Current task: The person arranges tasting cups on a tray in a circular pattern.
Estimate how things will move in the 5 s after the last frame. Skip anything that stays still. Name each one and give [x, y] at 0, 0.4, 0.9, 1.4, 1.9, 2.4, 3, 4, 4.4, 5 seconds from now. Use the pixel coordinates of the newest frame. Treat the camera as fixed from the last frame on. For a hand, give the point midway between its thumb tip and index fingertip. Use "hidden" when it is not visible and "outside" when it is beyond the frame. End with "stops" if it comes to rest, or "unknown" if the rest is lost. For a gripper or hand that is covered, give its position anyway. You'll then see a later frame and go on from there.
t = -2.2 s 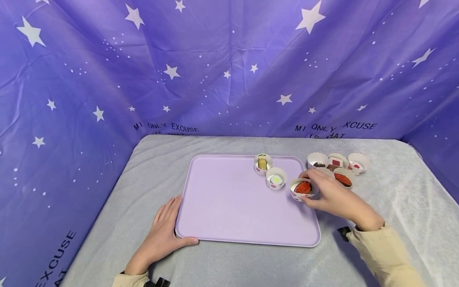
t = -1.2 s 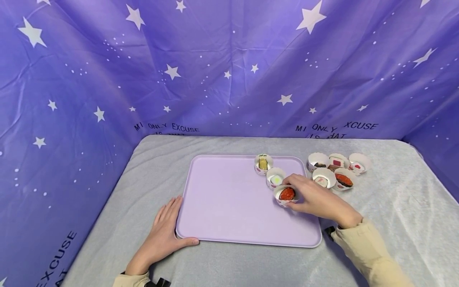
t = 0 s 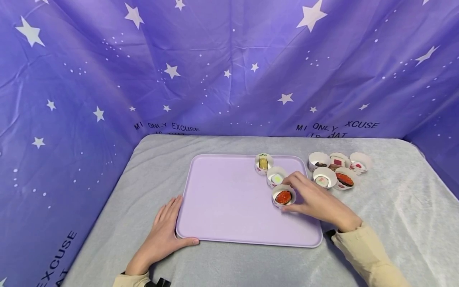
right hand: [286, 199] [291, 198] [305, 193] [324, 190] [338, 187] [349, 186] [357, 183] [351, 180] stops

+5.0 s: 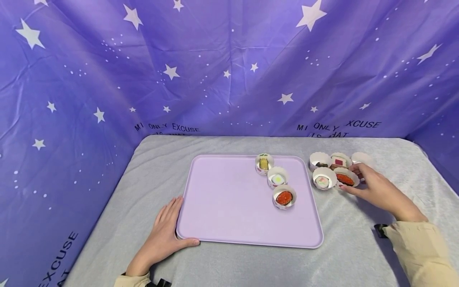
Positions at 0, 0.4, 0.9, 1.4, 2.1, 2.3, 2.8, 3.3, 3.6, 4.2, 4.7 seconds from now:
paper cup with red roe sushi: [346, 179] [346, 179] [347, 180] [351, 181] [355, 179] [354, 177] [342, 178] [328, 181] [318, 184] [301, 187] [287, 191]
right hand: [349, 181] [349, 180] [347, 181] [353, 181] [358, 180] [358, 178] [346, 180] [331, 182] [321, 185] [304, 188] [290, 192]

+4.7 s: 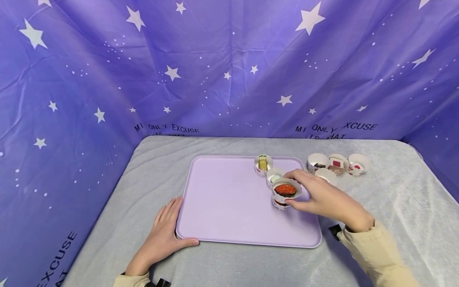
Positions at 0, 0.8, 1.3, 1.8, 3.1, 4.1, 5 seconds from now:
paper cup with red roe sushi: [286, 191] [273, 198] [269, 200] [266, 200] [262, 209] stops
right hand: [289, 192] [274, 202] [269, 205] [267, 206] [265, 212] [273, 203] [309, 193]

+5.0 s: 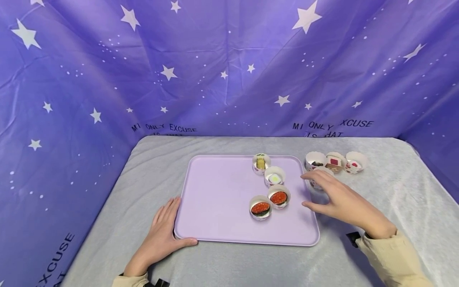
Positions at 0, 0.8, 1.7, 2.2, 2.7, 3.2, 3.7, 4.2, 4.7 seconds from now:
right hand: [307, 191] [326, 188] [335, 185] [333, 182] [329, 180] [324, 180] [322, 181] [324, 179] [321, 175]

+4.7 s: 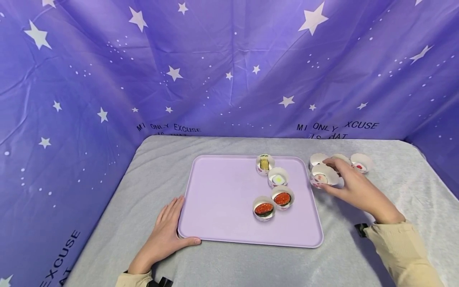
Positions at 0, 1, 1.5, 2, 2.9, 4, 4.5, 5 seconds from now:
paper cup with pink and green sushi roll: [324, 176] [302, 178] [291, 178] [278, 180] [257, 186] [244, 196] [243, 199] [242, 202]
right hand: [325, 176] [303, 178] [292, 178] [277, 181] [256, 188] [241, 197] [241, 200] [242, 204]

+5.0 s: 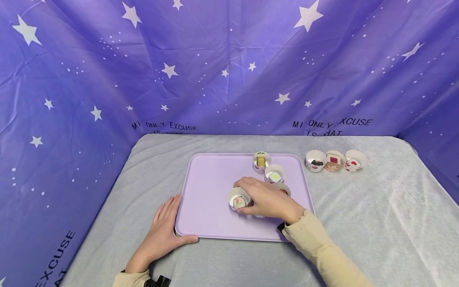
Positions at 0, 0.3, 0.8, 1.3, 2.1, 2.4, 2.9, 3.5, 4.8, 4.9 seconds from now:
right hand: [239, 201] [239, 200] [240, 200] [243, 198] [269, 187] [276, 184] [289, 179] [307, 175] [344, 166] [347, 164]

